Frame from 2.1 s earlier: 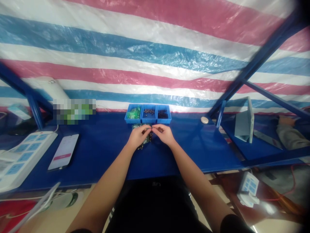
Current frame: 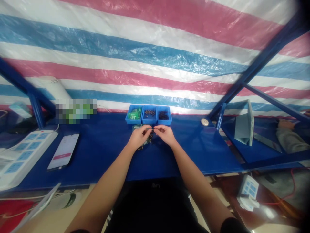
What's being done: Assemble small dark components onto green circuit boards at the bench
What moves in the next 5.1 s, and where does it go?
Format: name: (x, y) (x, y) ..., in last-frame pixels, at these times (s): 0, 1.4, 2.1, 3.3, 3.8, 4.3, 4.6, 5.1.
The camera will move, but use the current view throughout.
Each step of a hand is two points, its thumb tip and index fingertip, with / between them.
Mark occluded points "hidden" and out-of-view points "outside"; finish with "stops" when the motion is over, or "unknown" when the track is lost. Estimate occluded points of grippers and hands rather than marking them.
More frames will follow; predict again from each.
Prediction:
right hand: (154, 131)/(154, 128) (153, 123)/(153, 114) (154, 134)/(155, 135) (155, 130)/(154, 128) stops

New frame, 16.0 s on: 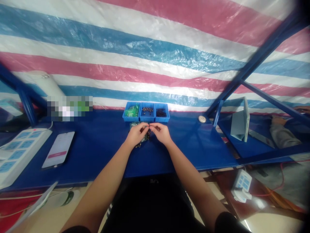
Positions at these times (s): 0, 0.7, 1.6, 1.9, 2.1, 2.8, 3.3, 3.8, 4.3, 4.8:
right hand: (151, 128)/(150, 125) (151, 128)/(150, 124) (150, 128)/(150, 125) (150, 124)/(149, 121) (151, 122)/(152, 112) (151, 128)/(149, 127) stops

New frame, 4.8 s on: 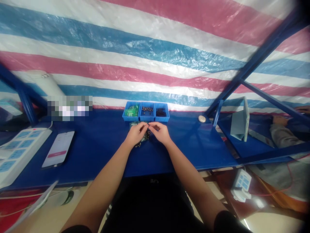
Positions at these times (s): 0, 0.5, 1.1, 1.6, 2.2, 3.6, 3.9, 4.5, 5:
right hand: (150, 127)/(149, 124) (150, 127)/(149, 124) (150, 127)/(149, 124) (150, 127)/(149, 124) (150, 127)/(149, 124) (150, 127)/(149, 124) (150, 127)/(149, 124) (150, 127)/(149, 124) (149, 121)/(150, 114)

